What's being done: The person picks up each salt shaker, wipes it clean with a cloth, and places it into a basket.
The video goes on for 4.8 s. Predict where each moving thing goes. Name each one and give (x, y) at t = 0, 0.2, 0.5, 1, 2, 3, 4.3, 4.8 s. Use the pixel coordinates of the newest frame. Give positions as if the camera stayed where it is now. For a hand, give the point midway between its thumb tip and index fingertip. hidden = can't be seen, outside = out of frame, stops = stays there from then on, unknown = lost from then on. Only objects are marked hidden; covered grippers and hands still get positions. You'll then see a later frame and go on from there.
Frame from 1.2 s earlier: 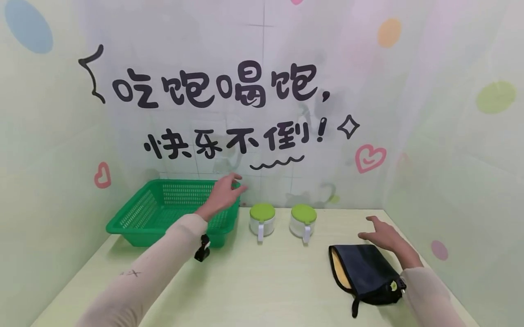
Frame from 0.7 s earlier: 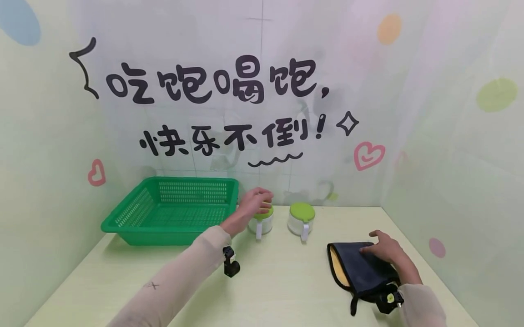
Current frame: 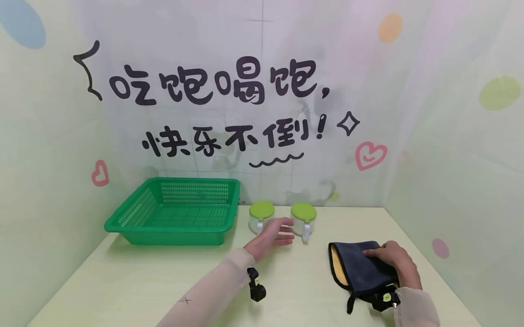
salt shaker with green lid: (303, 219) (303, 219) (303, 219) (303, 219) (299, 208) (276, 209) (272, 211) (268, 208)
dark gray and yellow cloth: (361, 268) (361, 265) (362, 263) (365, 257) (358, 242) (294, 258) (285, 265) (286, 269)
left hand: (285, 223) (291, 227) (299, 227) (303, 227) (288, 219) (261, 224) (257, 222) (250, 218)
right hand: (365, 255) (365, 251) (364, 243) (361, 228) (351, 207) (273, 219) (261, 228) (259, 233)

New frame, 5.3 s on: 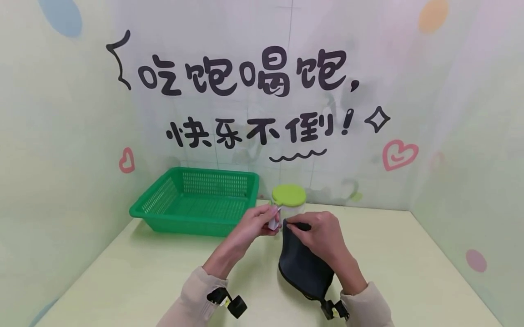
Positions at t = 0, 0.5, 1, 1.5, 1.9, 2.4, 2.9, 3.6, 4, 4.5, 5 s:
right hand: (281, 224) (287, 216) (281, 228) (283, 225) (285, 216) (286, 223) (286, 228) (288, 217) (292, 215) (284, 228) (288, 227)

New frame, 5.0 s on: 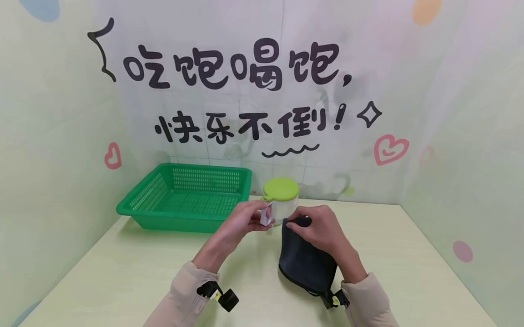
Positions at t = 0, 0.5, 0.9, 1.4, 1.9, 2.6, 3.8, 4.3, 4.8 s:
salt shaker with green lid: (281, 198) (284, 200) (284, 203) (287, 204) (281, 197) (279, 195) (287, 202) (278, 194) (288, 210)
dark gray and yellow cloth: (305, 258) (303, 247) (311, 242) (321, 233) (300, 240) (294, 245) (312, 231) (299, 228) (314, 230)
right hand: (281, 223) (285, 212) (297, 204) (320, 196) (289, 205) (286, 207) (302, 199) (292, 203) (304, 200)

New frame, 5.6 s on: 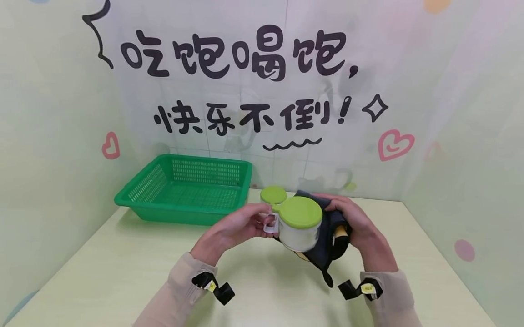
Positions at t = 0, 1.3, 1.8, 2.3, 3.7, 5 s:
salt shaker with green lid: (300, 223) (310, 247) (302, 233) (296, 221) (297, 228) (299, 235)
dark gray and yellow cloth: (327, 233) (313, 223) (328, 240) (327, 234) (325, 237) (325, 240)
left hand: (263, 216) (274, 228) (267, 219) (261, 212) (262, 215) (265, 221)
right hand: (310, 202) (291, 215) (305, 208) (311, 205) (304, 205) (300, 209)

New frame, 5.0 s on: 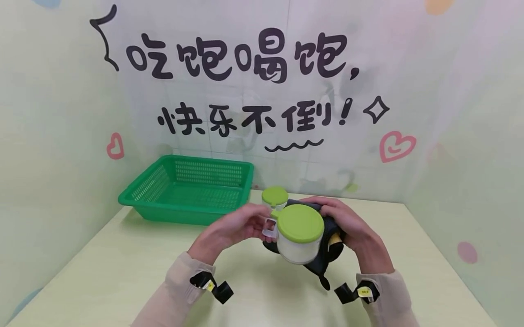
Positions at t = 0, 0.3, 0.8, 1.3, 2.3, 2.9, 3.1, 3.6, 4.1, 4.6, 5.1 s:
salt shaker with green lid: (299, 233) (267, 198) (201, 163) (181, 180) stops
salt shaker with green lid: (274, 200) (274, 200) (274, 200) (274, 200) (274, 200) (274, 200) (274, 200) (276, 202) (277, 203) (281, 204) (293, 198)
dark gray and yellow cloth: (326, 240) (315, 229) (320, 223) (321, 208) (333, 211) (340, 211) (340, 212) (339, 215) (336, 218) (329, 229) (316, 241)
left hand: (266, 220) (234, 196) (184, 162) (171, 178) (165, 184) (230, 168) (254, 189) (266, 214) (270, 212) (270, 211) (276, 209)
right hand: (301, 209) (312, 199) (322, 201) (319, 196) (330, 189) (338, 187) (338, 187) (335, 189) (333, 192) (321, 199) (301, 209)

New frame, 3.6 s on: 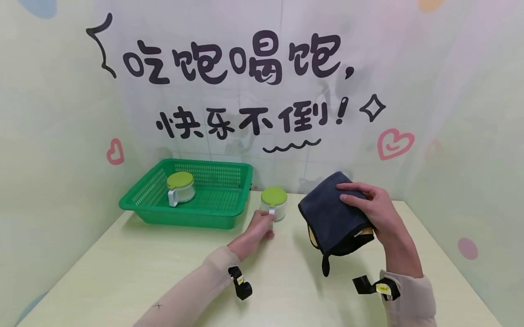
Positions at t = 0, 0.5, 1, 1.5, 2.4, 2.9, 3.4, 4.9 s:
salt shaker with green lid: (273, 203) (275, 204) (278, 205) (288, 199) (286, 195) (285, 195) (288, 196) (289, 199)
dark gray and yellow cloth: (336, 214) (333, 218) (326, 228) (313, 241) (304, 249) (302, 248) (302, 245) (306, 250)
left hand: (265, 215) (269, 213) (269, 211) stops
right hand: (331, 188) (330, 192) (318, 199) (297, 209) (283, 223) (283, 219) (286, 216) (283, 223)

